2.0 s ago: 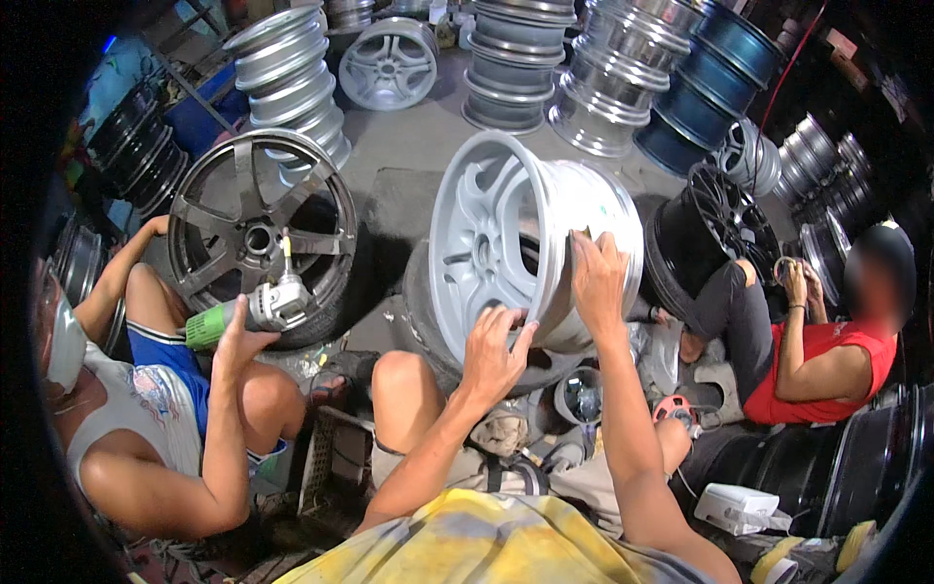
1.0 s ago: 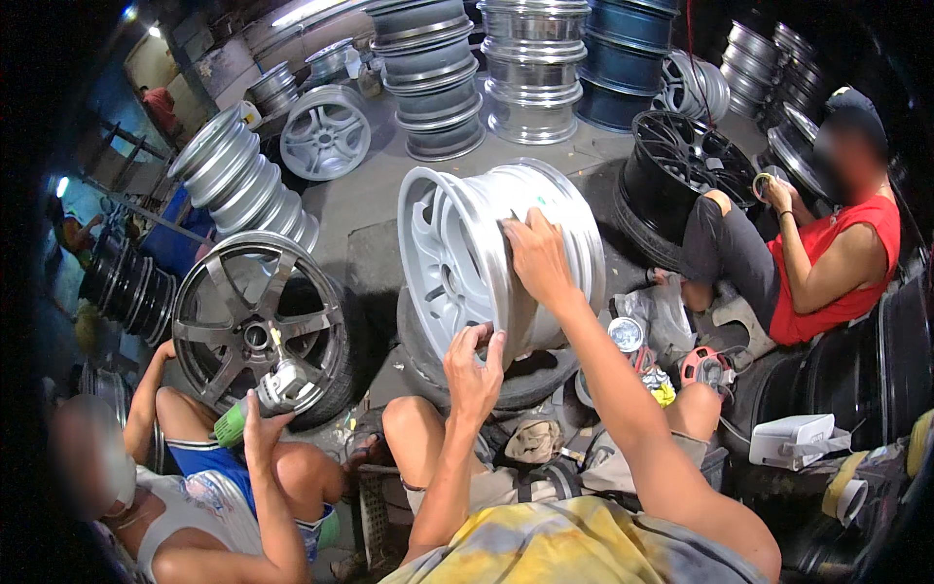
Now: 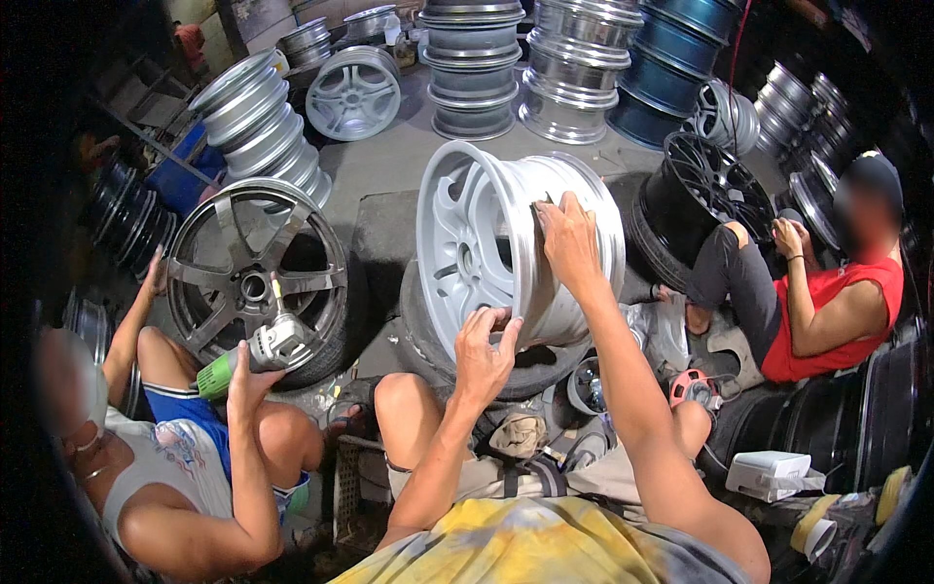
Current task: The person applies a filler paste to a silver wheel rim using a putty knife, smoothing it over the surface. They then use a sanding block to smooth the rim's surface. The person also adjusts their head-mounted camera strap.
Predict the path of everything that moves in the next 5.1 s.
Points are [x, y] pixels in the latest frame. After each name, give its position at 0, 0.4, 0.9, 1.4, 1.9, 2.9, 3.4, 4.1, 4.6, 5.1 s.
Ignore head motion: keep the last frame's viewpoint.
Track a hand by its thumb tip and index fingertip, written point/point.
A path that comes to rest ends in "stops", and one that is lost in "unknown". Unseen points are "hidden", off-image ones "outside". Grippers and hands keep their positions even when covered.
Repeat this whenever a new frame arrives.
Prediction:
small piece of sandpaper: [543, 206] [550, 224] [544, 211] [551, 239] [542, 205] [635, 280] hidden hidden hidden hidden
beige cloth rag: [518, 432] [518, 432] [518, 432] [518, 432] [518, 432] [518, 432] [515, 430] [613, 345] [520, 163] [533, 423]
left hand: [514, 323]/[505, 317] [518, 326]/[508, 321] [520, 325]/[509, 321] [518, 330]/[509, 327] [516, 325]/[508, 320] [493, 319]/[489, 320] [513, 437]/[503, 419] [537, 397]/[543, 384] [552, 426]/[558, 416] [558, 420]/[567, 413]
right hand: [548, 223]/[542, 212] [554, 240]/[549, 225] [546, 220]/[542, 208] [550, 250]/[545, 240] [550, 223]/[544, 207] [631, 290]/[628, 282] [561, 434]/[568, 418] [610, 357]/[620, 324] [543, 212]/[524, 176] [547, 451]/[542, 415]

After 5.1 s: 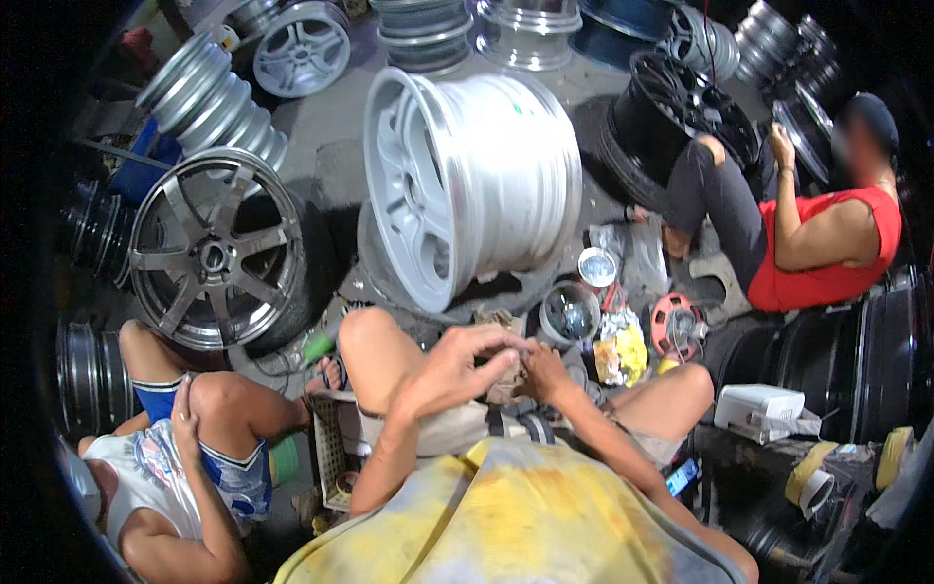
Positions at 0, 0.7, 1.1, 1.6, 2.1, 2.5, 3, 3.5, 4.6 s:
left hand: [512, 354]/[523, 346] [385, 447]/[370, 449] [430, 569]/[417, 575] [441, 572]/[432, 582] [430, 571]/[421, 582] [427, 573]/[417, 583] [407, 561]/[394, 571] [388, 523]/[374, 533] [384, 540]/[375, 555]
right hand: [521, 387]/[513, 348] [547, 386]/[550, 377] [552, 464]/[558, 455] [557, 479]/[560, 467] [549, 494]/[550, 483] [542, 497]/[548, 494] [535, 496]/[521, 484] [521, 476]/[511, 471] [573, 516]/[575, 493]

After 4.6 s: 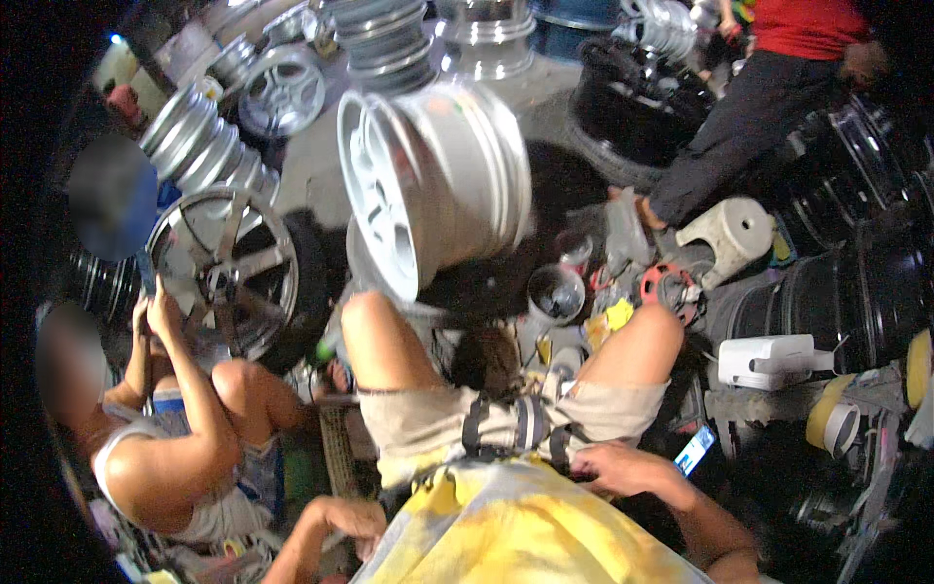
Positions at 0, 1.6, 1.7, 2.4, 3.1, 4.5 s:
black mesh pouch: hidden [467, 440] [466, 443] [477, 483] [493, 457] [480, 456]
left hand: [383, 525]/[376, 543] [497, 502]/[485, 506] [503, 501]/[490, 502] [557, 434]/[539, 438] [468, 458]/[441, 453] [450, 440]/[442, 428]
right hand: [577, 494]/[579, 471] [575, 434]/[566, 421] [577, 434]/[566, 420] [577, 459]/[589, 431] [588, 468]/[595, 454] [553, 455]/[545, 444]

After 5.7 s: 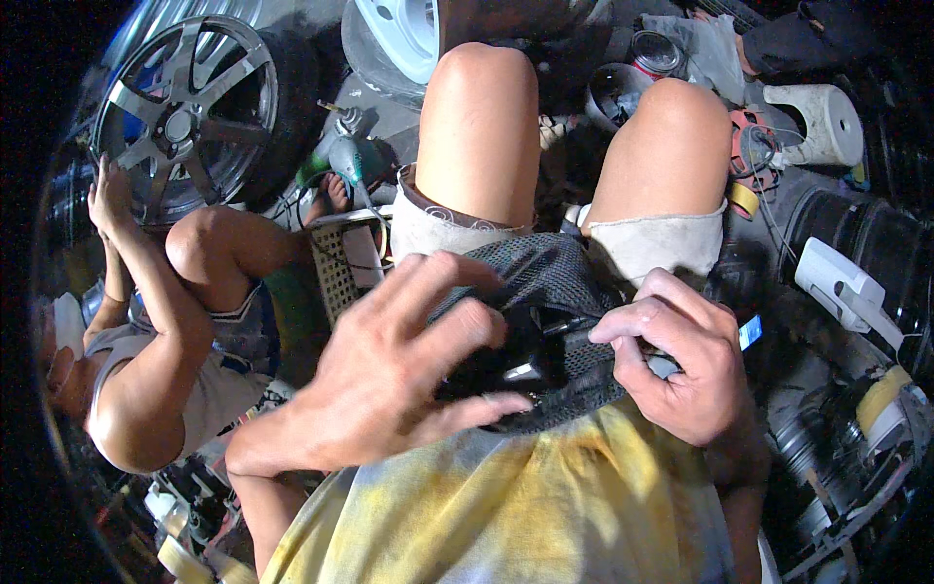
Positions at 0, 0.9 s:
black mesh pouch: [528, 333] [509, 329]
left hand: [508, 401]/[481, 333] [529, 407]/[521, 341]
right hand: [626, 337]/[613, 330] [576, 358]/[587, 344]

